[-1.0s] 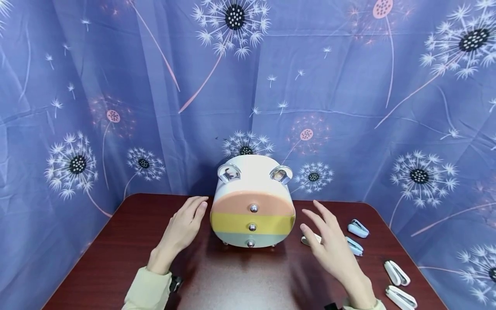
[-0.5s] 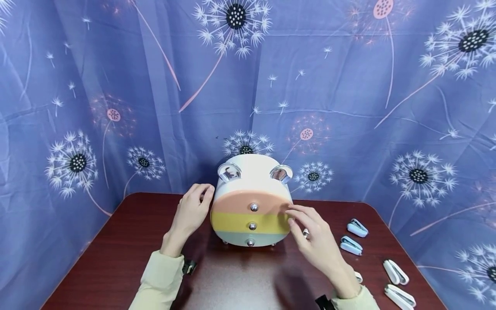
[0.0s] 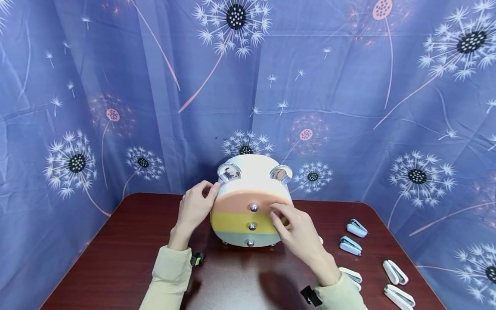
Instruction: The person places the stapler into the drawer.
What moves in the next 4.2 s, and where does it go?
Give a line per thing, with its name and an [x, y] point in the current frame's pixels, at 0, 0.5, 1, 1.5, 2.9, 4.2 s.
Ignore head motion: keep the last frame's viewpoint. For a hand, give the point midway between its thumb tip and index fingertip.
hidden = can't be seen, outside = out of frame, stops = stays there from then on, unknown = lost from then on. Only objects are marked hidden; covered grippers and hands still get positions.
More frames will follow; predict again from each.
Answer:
peach-pink drawer with silver knob: [253, 203] [253, 203] [253, 204] [252, 208] [255, 232] [255, 235]
right hand: [272, 212] [254, 212] [254, 208] [254, 218] [258, 252] [279, 267]

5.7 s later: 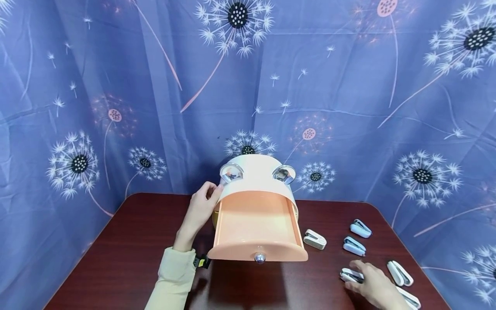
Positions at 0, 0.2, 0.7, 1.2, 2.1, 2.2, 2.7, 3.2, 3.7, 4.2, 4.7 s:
pale pink mini stapler: [353, 276] [354, 277] [352, 272] [350, 255] [305, 223] [299, 221] [270, 223] [250, 218] [238, 225] stops
right hand: [349, 276] [352, 277] [351, 273] [348, 254] [303, 226] [298, 224] [269, 224] [249, 220] [236, 228] stops

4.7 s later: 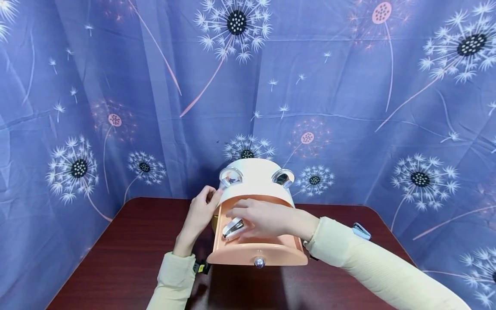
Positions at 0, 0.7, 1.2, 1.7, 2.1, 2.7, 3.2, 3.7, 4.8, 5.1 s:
cream mini stapler: [315, 245] [315, 245] [315, 245] [315, 245] [315, 245] [316, 243] [315, 242] [315, 242] [329, 221] [325, 217]
right hand: [235, 229] [272, 217] [318, 208] [323, 215] [321, 229] [316, 240] [316, 242] [318, 244] [332, 223] [328, 219]

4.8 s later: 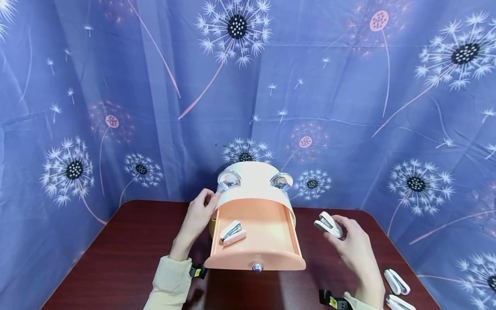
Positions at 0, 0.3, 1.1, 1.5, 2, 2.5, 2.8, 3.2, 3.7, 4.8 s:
cream mini stapler: [329, 225] [325, 221] [295, 218] [273, 219] [260, 223] stops
right hand: [330, 226] [326, 223] [297, 220] [275, 222] [262, 225] [259, 222] [257, 222] [262, 221] [291, 217] [352, 241]

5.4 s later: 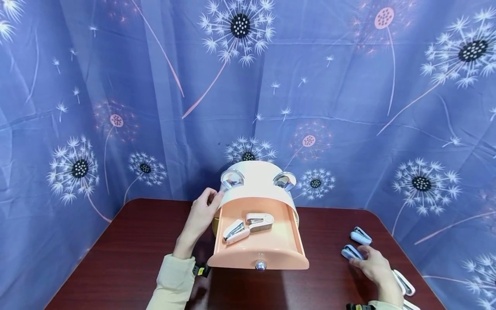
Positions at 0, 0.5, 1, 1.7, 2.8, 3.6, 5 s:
light blue mini stapler: [352, 253] [349, 254] [349, 253] [352, 232] [307, 224] [284, 237] [284, 240]
right hand: [357, 255] [355, 257] [356, 257] [356, 233] [311, 227] [287, 237] [294, 239]

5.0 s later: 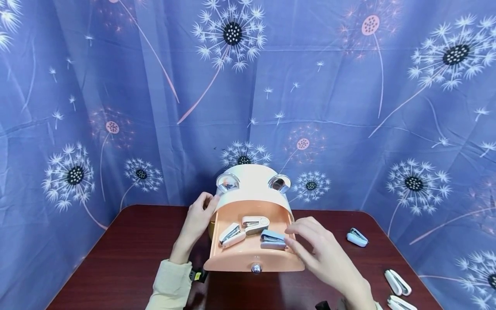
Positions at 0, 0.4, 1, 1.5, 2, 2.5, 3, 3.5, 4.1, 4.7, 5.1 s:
peach-pink drawer with silver knob: [254, 246] [254, 246] [254, 246] [253, 246] [254, 235] [253, 224] [252, 215] stops
right hand: [288, 240] [273, 269] [255, 284] [256, 273] [256, 253] [256, 238] [256, 222] [256, 220] [252, 239] stops

